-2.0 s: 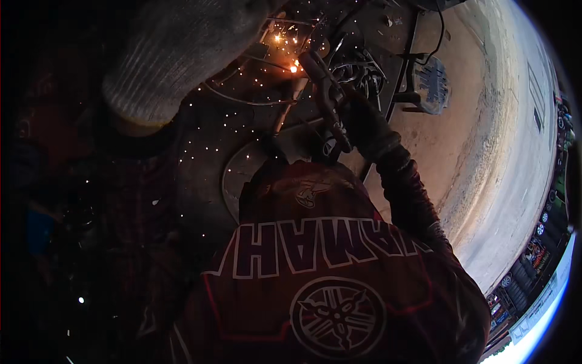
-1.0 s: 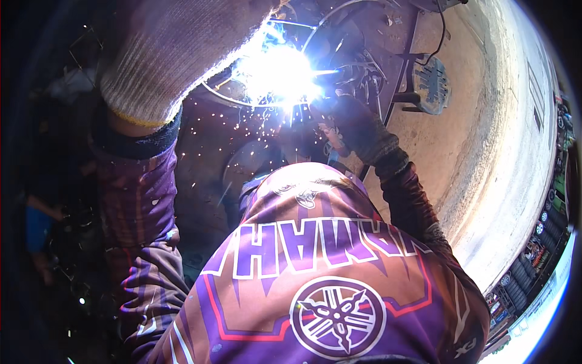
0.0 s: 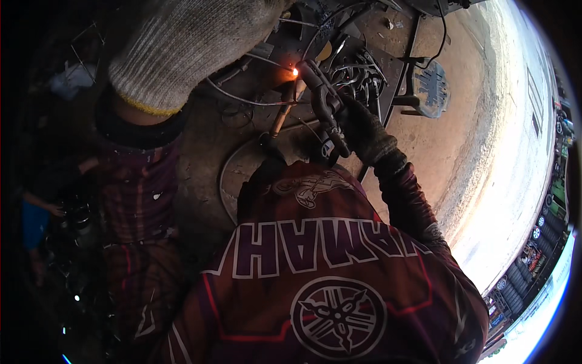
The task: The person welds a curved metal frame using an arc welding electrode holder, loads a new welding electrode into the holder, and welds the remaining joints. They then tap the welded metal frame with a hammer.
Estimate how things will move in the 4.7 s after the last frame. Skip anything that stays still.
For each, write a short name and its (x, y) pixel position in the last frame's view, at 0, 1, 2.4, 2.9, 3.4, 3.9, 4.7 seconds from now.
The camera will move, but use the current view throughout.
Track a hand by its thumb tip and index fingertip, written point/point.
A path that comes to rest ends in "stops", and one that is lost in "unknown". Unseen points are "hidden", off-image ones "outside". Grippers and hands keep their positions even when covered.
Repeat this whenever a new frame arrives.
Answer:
welding electrode holder: (325, 104) (340, 97) (350, 109) (342, 112) (333, 109) (354, 99) (381, 93)
curved metal rod frame: (257, 64) (253, 63) (256, 62) (278, 54) (272, 59) (272, 48) (261, 34)
left hand: outside outside (277, 49)/outside (298, 61)/outside (301, 55)/outside (297, 44)/outside (246, 18)/outside
right hand: (343, 119)/(337, 96) (353, 120)/(353, 96) (357, 132)/(361, 110) (354, 134)/(356, 108) (343, 134)/(345, 107) (346, 139)/(344, 114) (386, 135)/(360, 114)

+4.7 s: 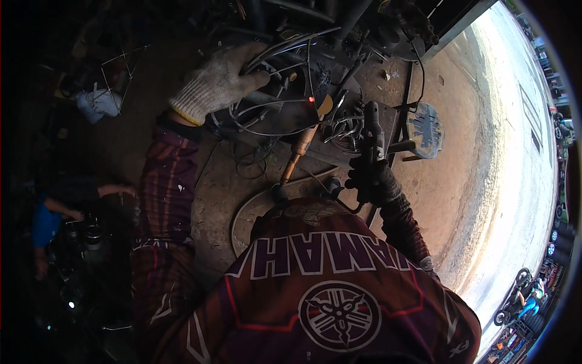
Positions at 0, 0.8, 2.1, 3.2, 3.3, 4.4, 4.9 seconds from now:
welding electrode holder: (372, 135) (381, 136) (380, 137) (385, 173) (386, 176) (400, 212) (385, 222)
curved metal rod frame: (276, 89) (286, 84) (293, 78) stops
left hand: (266, 77)/(262, 50) (265, 71)/(261, 64) (249, 61)/(242, 42) (178, 143)/(178, 139) (175, 140)/(172, 133) outside outside
right hand: (377, 169)/(357, 155) (374, 166)/(368, 147) (368, 172)/(365, 151) (361, 206)/(393, 181) (362, 210)/(392, 186) (374, 226)/(393, 214) (355, 235)/(382, 223)

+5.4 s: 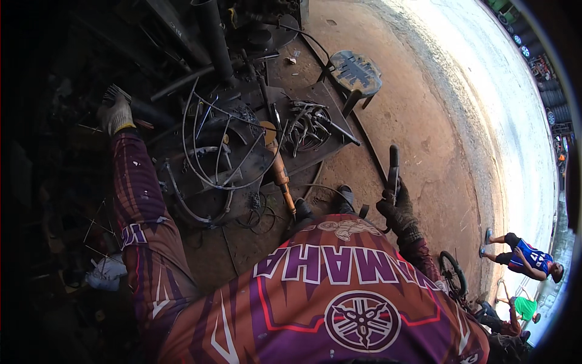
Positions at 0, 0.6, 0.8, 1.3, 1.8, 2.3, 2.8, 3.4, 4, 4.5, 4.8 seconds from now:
welding electrode holder: (393, 174) (395, 176) (389, 173) (386, 172) (385, 170) (382, 146) (380, 135) (375, 133) (372, 134) (385, 121) (399, 116)
long welding electrode: hidden hidden hidden (82, 125) (42, 82) (295, 82) (267, 105) (252, 164) (255, 162) (280, 92) (317, 67)
left hand: (114, 96)/(108, 107) (119, 100)/(115, 108) (117, 101)/(116, 107) (100, 96)/(98, 103) (48, 74)/(52, 65) (283, 89)/(285, 66) (346, 121)/(339, 110) (334, 128)/(339, 110) (330, 124)/(329, 119) (361, 133)/(352, 103) (180, 162)/(155, 157)
right hand: (376, 205)/(393, 179) (382, 204)/(394, 179) (378, 202)/(390, 177) (374, 203)/(387, 177) (373, 199)/(385, 173) (377, 194)/(377, 152) (397, 186)/(376, 150) (397, 181)/(370, 146) (397, 180)/(367, 151) (402, 163)/(372, 146) (412, 153)/(387, 139)

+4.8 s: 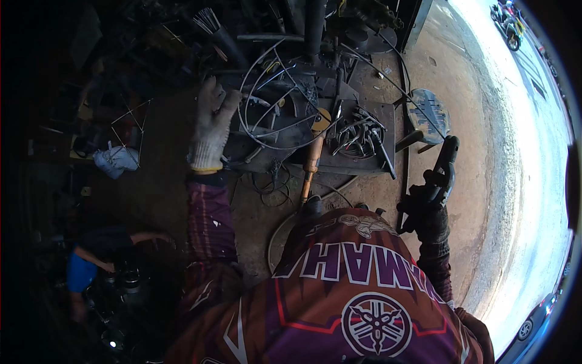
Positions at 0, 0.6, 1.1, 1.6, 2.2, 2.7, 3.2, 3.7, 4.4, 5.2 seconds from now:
welding electrode holder: (443, 169) (440, 172) (428, 167) (419, 166) (398, 146) (416, 145) (403, 136) (405, 138) (425, 160) (429, 207)
curved metal rod frame: (280, 100) (284, 103) (286, 120) (263, 126) (254, 129) (255, 127) (264, 119) (261, 121) (265, 121) (280, 118)
long welding electrode: (396, 86) (391, 99) (381, 118) (366, 115) (341, 105) (362, 95) (355, 95) (358, 97) (365, 103) (371, 148)
left hand: (238, 92)/(220, 78) (255, 86)/(260, 90) (264, 112)/(259, 103) (258, 117)/(251, 112) (261, 115)/(260, 101) (256, 115)/(253, 110) (257, 110)/(250, 105) (254, 109)/(245, 102) (261, 101)/(256, 95) (275, 132)/(267, 98)
right hand: (434, 208)/(421, 183) (425, 206)/(423, 184) (416, 202)/(427, 173) (403, 201)/(421, 173) (382, 187)/(413, 149) (395, 182)/(425, 152) (391, 178)/(422, 139) (394, 175)/(421, 143) (404, 200)/(432, 165) (403, 246)/(437, 205)

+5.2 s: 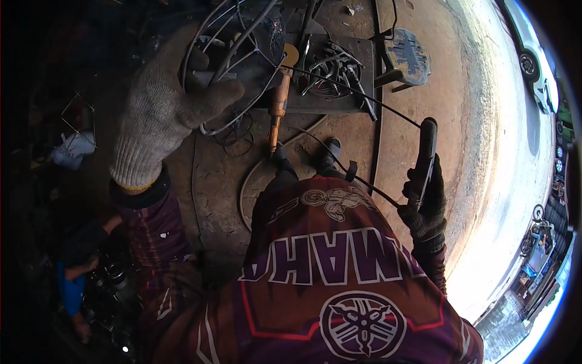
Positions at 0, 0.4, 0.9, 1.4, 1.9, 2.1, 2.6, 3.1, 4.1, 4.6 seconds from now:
welding electrode holder: (425, 162) (422, 159) (420, 157) (420, 157) (419, 157) (420, 160) (417, 158) (422, 155) (414, 156) (412, 154)
curved metal rod frame: (235, 62) (221, 71) (219, 77) (222, 76) (220, 78) (225, 75) (223, 77) (220, 78) (221, 78) (219, 74)
long welding electrode: (353, 90) (347, 90) (342, 92) (341, 91) (340, 91) (343, 92) (336, 90) (342, 86) (335, 90) (330, 85)
left hand: (228, 83)/(212, 38) (219, 133)/(188, 65) (219, 141)/(184, 73) (226, 144)/(188, 68) (226, 149)/(186, 75) (230, 148)/(189, 72) (235, 148)/(189, 67) (223, 145)/(189, 70) (230, 153)/(187, 67) (230, 150)/(190, 70)

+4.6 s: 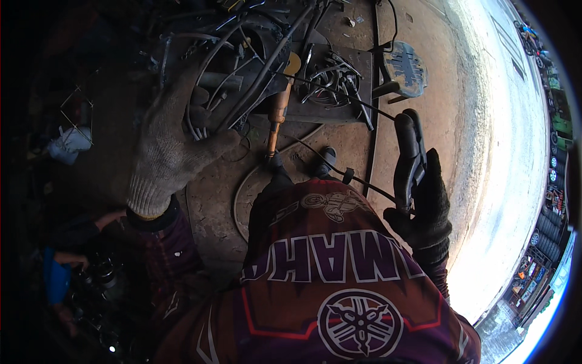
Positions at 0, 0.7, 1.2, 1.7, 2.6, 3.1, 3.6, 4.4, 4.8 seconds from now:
welding electrode holder: (410, 159) (410, 153) (411, 153) (415, 152) (415, 150) (427, 119) (407, 95) (406, 92) (416, 149)
long welding electrode: (336, 91) (336, 89) (336, 89) (343, 85) (341, 85) (369, 51) (348, 43) (352, 44) (342, 88)
left hand: (242, 143)/(210, 63) (233, 133)/(211, 59) (233, 134)/(213, 63) (235, 134)/(211, 62) (234, 133)/(209, 64) (231, 135)/(206, 67) (231, 140)/(201, 73) stops
right hand: (386, 212)/(432, 153) (392, 203)/(431, 148) (393, 206)/(431, 148) (391, 202)/(434, 147) (394, 205)/(431, 146) (399, 166)/(441, 125) (385, 144)/(421, 100) (387, 141)/(423, 100) (397, 198)/(431, 144)

